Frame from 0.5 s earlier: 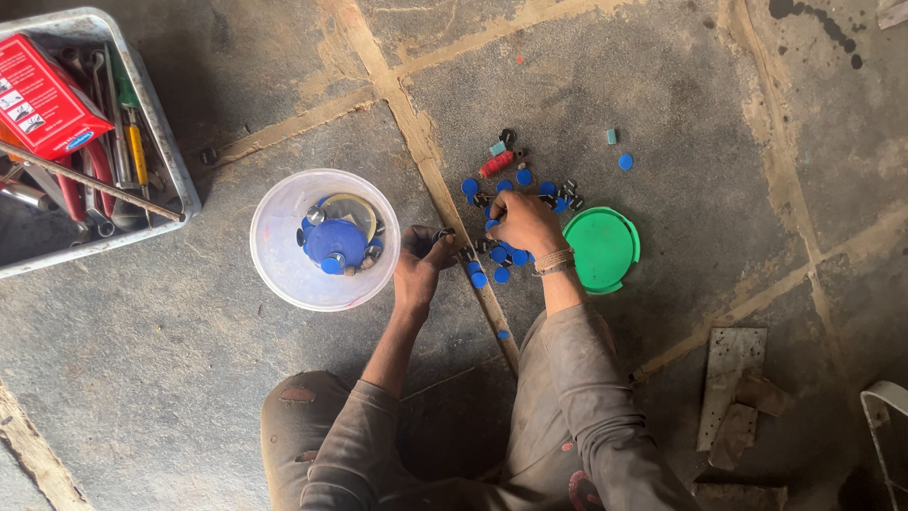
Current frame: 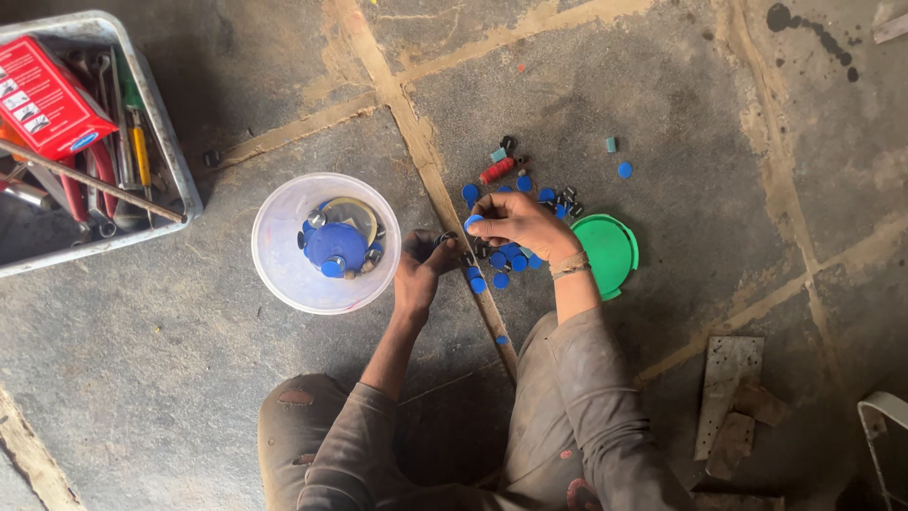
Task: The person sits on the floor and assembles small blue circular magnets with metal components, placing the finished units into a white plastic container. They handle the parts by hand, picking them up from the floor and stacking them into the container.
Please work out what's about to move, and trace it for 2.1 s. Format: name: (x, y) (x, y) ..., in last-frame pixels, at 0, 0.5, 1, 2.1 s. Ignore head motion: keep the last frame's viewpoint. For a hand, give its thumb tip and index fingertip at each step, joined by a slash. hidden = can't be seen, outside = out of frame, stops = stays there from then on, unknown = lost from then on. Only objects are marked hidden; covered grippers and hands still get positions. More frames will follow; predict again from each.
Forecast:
small blue disc: (472, 223) (455, 224) (454, 225) (138, 280)
right hand: (473, 229)/(474, 225) (458, 228)/(458, 228) (467, 228)/(463, 229) (457, 234)/(454, 225)

